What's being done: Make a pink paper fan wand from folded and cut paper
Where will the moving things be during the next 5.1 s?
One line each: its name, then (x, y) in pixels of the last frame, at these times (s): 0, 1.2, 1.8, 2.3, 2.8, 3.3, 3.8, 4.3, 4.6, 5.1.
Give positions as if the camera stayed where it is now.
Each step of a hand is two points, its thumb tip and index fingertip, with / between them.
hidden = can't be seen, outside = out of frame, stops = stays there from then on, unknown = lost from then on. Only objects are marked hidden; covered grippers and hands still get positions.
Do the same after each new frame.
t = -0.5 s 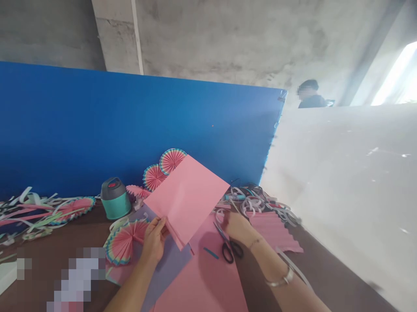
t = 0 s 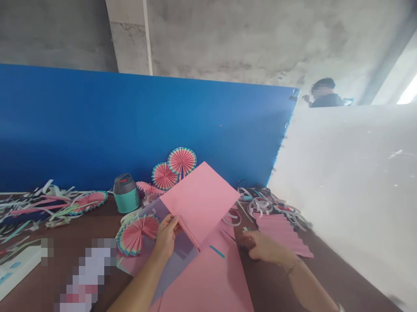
pink paper sheet: (201, 202) (202, 210) (204, 209) (204, 210) (203, 209) (203, 208) (205, 208) (205, 208) (207, 209) (208, 211)
black-handled scissors: (244, 243) (211, 252) (212, 253) (212, 253) (212, 252) (211, 252) (209, 251) (210, 252) (211, 253) (214, 254)
left hand: (181, 215)/(181, 216) (186, 219)/(186, 218) (187, 220)/(186, 220) (187, 221)/(186, 221) (187, 221)/(186, 220) (188, 221)/(188, 221) (190, 222)/(190, 221) (191, 222)/(192, 220) (192, 221)/(192, 222) (190, 220)/(190, 226)
right hand: (252, 259)/(241, 246) (210, 262)/(208, 259) (210, 263)/(209, 264) (210, 264)/(209, 264) (210, 265)/(208, 260) (207, 262)/(207, 261) (207, 262)/(208, 262) (207, 263)/(207, 261) stops

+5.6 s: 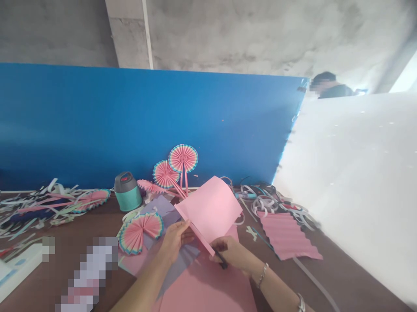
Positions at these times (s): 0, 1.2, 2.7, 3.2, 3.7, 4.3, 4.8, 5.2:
pink paper sheet: (210, 210) (213, 211) (220, 215) (220, 215) (225, 217) (226, 221) (229, 223) (230, 224)
narrow folded pink paper strip: hidden hidden hidden hidden (208, 253) (211, 257) (213, 263) (212, 264)
left hand: (192, 219)/(193, 226) (193, 220)/(192, 228) (198, 222)/(195, 232) (195, 220)/(192, 229) (197, 223)/(194, 232) (195, 221)/(193, 229) (198, 224)/(196, 233) (200, 227)/(199, 236)
right hand: (211, 260)/(207, 258) (215, 259)/(207, 259) (208, 256)/(202, 256) (209, 258)/(203, 256) (212, 259)/(205, 257) (210, 258)/(204, 256) (206, 256)/(204, 255) (204, 254)/(205, 253)

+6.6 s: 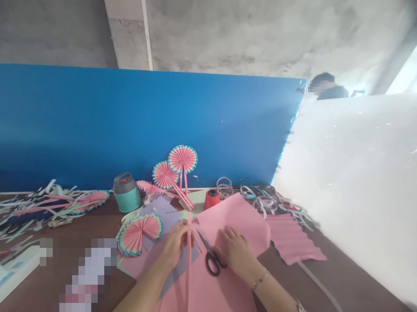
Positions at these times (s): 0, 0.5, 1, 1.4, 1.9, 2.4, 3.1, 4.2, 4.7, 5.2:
pink paper sheet: (237, 225) (247, 258) stops
narrow folded pink paper strip: (189, 260) (189, 259) (191, 259) (190, 258) (178, 254) (177, 254) (177, 253) (178, 256) (178, 259) (176, 262)
thin roll of white tape: hidden (231, 213) (231, 213) (232, 201) (205, 209) (198, 219) (202, 217) (200, 220) (203, 223) (202, 223)
left hand: (191, 227)/(189, 233) (189, 222)/(187, 227) (195, 224)/(193, 225) (193, 223)/(189, 226) (186, 216)/(185, 219) (189, 216)/(187, 220) (188, 217)/(188, 219) (194, 222)/(189, 226) (197, 225)/(197, 219) (194, 224)/(198, 222)
right hand: (217, 244)/(220, 233) (221, 238)/(220, 240) (232, 222)/(229, 226) (231, 201)/(229, 203) (208, 223)/(203, 226) (206, 232)/(200, 222) (206, 224)/(204, 234) (202, 230)/(203, 241) (200, 229)/(201, 240) (201, 233)/(201, 243)

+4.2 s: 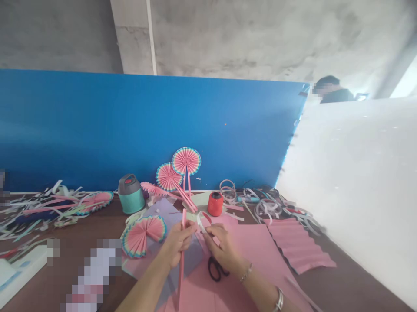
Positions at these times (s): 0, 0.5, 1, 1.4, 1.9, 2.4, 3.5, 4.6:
narrow folded pink paper strip: (182, 258) (182, 261) (180, 264) (180, 264) (179, 265) (182, 268) (182, 251) (183, 252)
thin roll of white tape: (204, 223) (207, 225) (207, 226) (207, 226) (207, 229) (214, 259) (205, 231) hidden
left hand: (198, 225)/(193, 228) (201, 227)/(201, 221) (197, 226)/(201, 224) (198, 227)/(201, 225) (198, 227)/(199, 223) (210, 243)/(209, 242) (191, 216)/(187, 219) (192, 218)/(189, 222)
right hand: (205, 233)/(207, 244) (204, 232)/(204, 243) (205, 236)/(205, 246) (205, 235)/(203, 243) (207, 232)/(205, 241) (214, 236)/(215, 247) (208, 230)/(205, 239) unknown

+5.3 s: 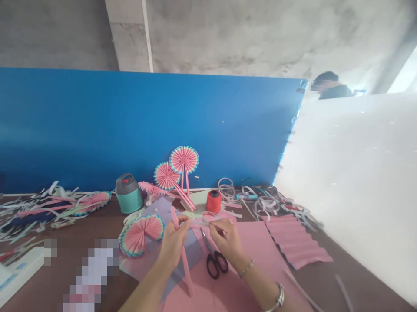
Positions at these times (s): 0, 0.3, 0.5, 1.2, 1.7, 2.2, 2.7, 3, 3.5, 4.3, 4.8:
narrow folded pink paper strip: (183, 252) (183, 251) (183, 251) (182, 254) (179, 262) (149, 219) (152, 218) (167, 216) (189, 229) (189, 232) hidden
thin roll of white tape: (212, 225) (211, 225) (212, 225) (209, 223) (214, 227) (221, 226) stops
pleated pink paper fan with blue-green rim: (141, 234) (141, 234) (141, 234) (141, 234) (141, 234) (147, 234) (150, 234) (174, 231) (193, 254) (194, 253) (187, 252)
small piece of white tape: hidden hidden hidden hidden hidden (211, 214) (210, 214) (213, 211) (214, 212) (224, 207) hidden
left hand: (192, 218)/(189, 222) (191, 217)/(187, 221) (191, 217)/(188, 222) (197, 219)/(194, 223) (199, 226)/(198, 217) (143, 227)/(146, 227) (151, 226)/(148, 231) (177, 225)/(173, 229) (199, 246)/(193, 246) (198, 250)/(194, 250) (192, 248)/(191, 249)
right hand: (212, 227)/(219, 239) (211, 227)/(209, 237) (212, 226)/(212, 239) (220, 226)/(212, 221) (211, 224)/(210, 231) (214, 222)/(212, 218) (211, 225)/(210, 219) (207, 230)/(212, 213) (209, 225)/(211, 212) (221, 213)/(220, 209) (207, 244)/(204, 253)

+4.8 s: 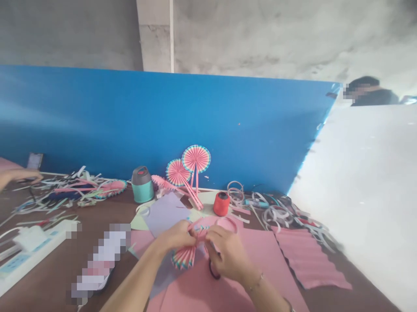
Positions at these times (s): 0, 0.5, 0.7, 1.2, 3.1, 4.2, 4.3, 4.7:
narrow folded pink paper strip: hidden hidden hidden hidden (202, 221) (190, 219) (192, 220) (196, 221)
pleated pink paper fan with blue-green rim: (192, 247) (194, 256) (190, 256) (196, 245) (209, 227) (204, 231) (204, 231) (206, 228)
small piece of white tape: hidden hidden hidden hidden (218, 213) (227, 240) (225, 241) (210, 225)
left hand: (196, 245)/(195, 246) (190, 246)/(195, 248) (191, 239)/(193, 236) (186, 252)/(191, 246) (211, 220)/(214, 218) (202, 214)/(204, 212) (202, 215)/(204, 212) (208, 219)/(208, 216)
right hand: (211, 243)/(208, 252) (211, 246)/(205, 240) (202, 262)/(197, 233) (210, 253)/(201, 233) (209, 226)/(214, 218) (214, 232)/(212, 229) (211, 232)/(209, 236) (209, 224)/(210, 237)

